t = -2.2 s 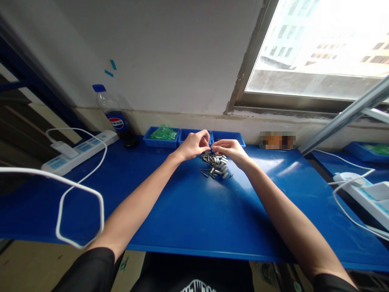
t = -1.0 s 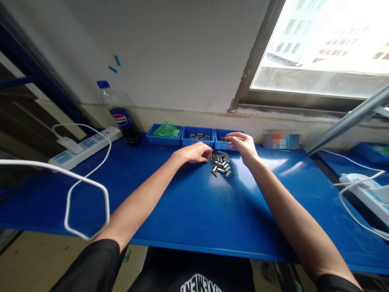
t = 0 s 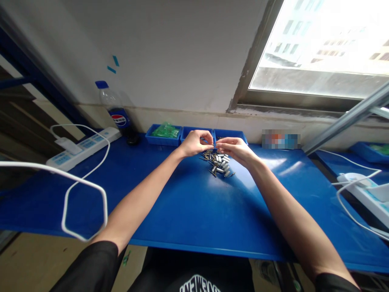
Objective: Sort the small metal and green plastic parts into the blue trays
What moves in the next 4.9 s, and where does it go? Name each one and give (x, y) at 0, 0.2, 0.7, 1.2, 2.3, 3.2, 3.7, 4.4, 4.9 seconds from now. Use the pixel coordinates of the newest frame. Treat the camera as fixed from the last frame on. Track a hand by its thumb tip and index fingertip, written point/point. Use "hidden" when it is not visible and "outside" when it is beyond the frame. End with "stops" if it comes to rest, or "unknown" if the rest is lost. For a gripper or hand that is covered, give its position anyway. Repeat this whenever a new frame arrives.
small dark metal pin: hidden hidden (207, 156) (215, 146) hidden hidden hidden hidden hidden
small dark metal pin: hidden hidden hidden hidden (215, 168) (214, 152) (216, 153) hidden hidden
left hand: (216, 148)/(212, 145) (210, 156)/(209, 152) (206, 160)/(206, 160) (216, 149)/(211, 144) (210, 170)/(214, 170) (214, 156)/(215, 149) (215, 156)/(214, 151) (206, 161)/(210, 158) (217, 157)/(215, 149)
right hand: (218, 146)/(217, 144) (221, 141)/(221, 140) (224, 139)/(223, 137) (218, 144)/(217, 144) (225, 139)/(223, 138) (217, 155)/(216, 150) (218, 153)/(218, 153) (231, 146)/(231, 142) (220, 153)/(218, 153)

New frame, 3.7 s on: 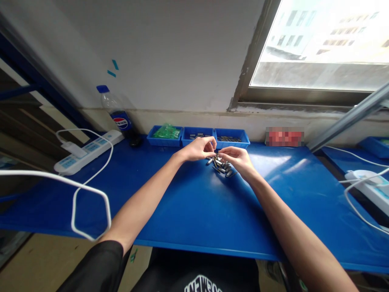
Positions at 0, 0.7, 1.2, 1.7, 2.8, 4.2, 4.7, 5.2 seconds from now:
small silver metal cylinder: hidden hidden (218, 155) (207, 138) hidden hidden hidden hidden
left hand: (216, 157)/(215, 151) (208, 161)/(211, 159) (218, 157)/(216, 149) (207, 138)/(206, 136) (204, 152)/(209, 152) (203, 156)/(207, 157) (207, 152)/(215, 148) (216, 152)/(217, 146)
right hand: (219, 154)/(219, 153) (232, 146)/(232, 142) (221, 154)/(219, 153) (224, 151)/(223, 148) (227, 150)/(225, 150) (229, 148)/(230, 142) (229, 148)/(229, 144) (221, 152)/(220, 149)

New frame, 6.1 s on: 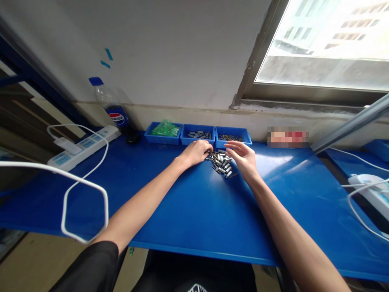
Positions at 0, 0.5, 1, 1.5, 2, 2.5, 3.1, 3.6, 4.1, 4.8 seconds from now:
small dark metal pin: hidden (210, 148) (218, 149) (226, 142) hidden hidden hidden hidden hidden hidden
small dark metal pin: hidden hidden hidden hidden (210, 152) (219, 151) hidden hidden hidden hidden
left hand: (208, 153)/(213, 153) (209, 149)/(213, 147) (218, 152)/(218, 146) (209, 158)/(211, 153) (208, 153)/(212, 152) (214, 156)/(219, 148) (211, 153)/(217, 152) (210, 152)/(216, 147) (221, 150)/(219, 145) (207, 144)/(211, 141)
right hand: (226, 149)/(227, 143) (225, 152)/(226, 147) (223, 152)/(222, 150) (229, 147)/(230, 139) (227, 149)/(227, 145) (223, 152)/(221, 148) (233, 147)/(232, 138) (230, 148)/(228, 144) (223, 153)/(221, 150) (233, 148)/(235, 139)

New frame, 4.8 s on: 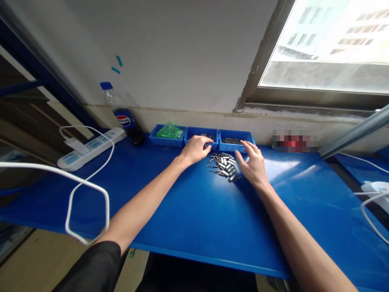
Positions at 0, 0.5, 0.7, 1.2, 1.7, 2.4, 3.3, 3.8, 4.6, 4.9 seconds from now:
small dark metal pin: hidden hidden hidden hidden hidden (213, 159) (222, 153) (222, 152) hidden hidden
left hand: (211, 146)/(215, 143) (213, 148)/(216, 147) (213, 156)/(217, 154) (213, 151)/(216, 150) (222, 152)/(221, 148) (207, 160)/(215, 158) (222, 154)/(221, 148) (218, 153)/(220, 151) (212, 153)/(221, 150) (219, 149)/(226, 146)
right hand: (236, 151)/(238, 142) (238, 152)/(239, 143) (239, 152)/(237, 144) (235, 154)/(232, 150) (228, 155)/(227, 149) (233, 152)/(234, 143) (228, 155)/(227, 151) (231, 153)/(229, 151) (236, 150)/(233, 146) (233, 152)/(230, 147)

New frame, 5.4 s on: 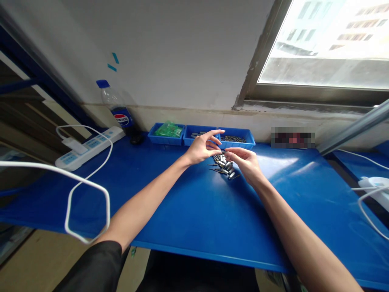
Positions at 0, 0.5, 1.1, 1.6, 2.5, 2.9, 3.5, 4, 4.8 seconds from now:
small dark metal pin: hidden hidden (213, 157) (221, 151) hidden hidden hidden hidden hidden
left hand: (221, 153)/(224, 132) (216, 157)/(216, 155) (210, 156)/(212, 158) (219, 152)/(218, 150) (215, 157)/(216, 156) (216, 156)/(218, 156) (218, 154)/(221, 150) (213, 157)/(217, 153) (210, 153)/(215, 153)
right hand: (227, 153)/(225, 150) (232, 150)/(232, 140) (234, 149)/(232, 144) (226, 154)/(225, 149) (226, 154)/(225, 153) (224, 156)/(223, 154) (231, 150)/(227, 151) (234, 148)/(232, 142) (238, 147)/(235, 144)

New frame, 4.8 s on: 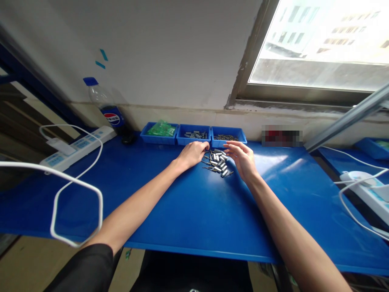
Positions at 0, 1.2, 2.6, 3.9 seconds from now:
left hand: (204, 152)/(209, 152) (211, 151)/(214, 146) (204, 155)/(210, 158) (215, 152)/(215, 145)
right hand: (230, 145)/(227, 143) (220, 152)/(218, 147) (229, 146)/(227, 142) (220, 152)/(218, 149)

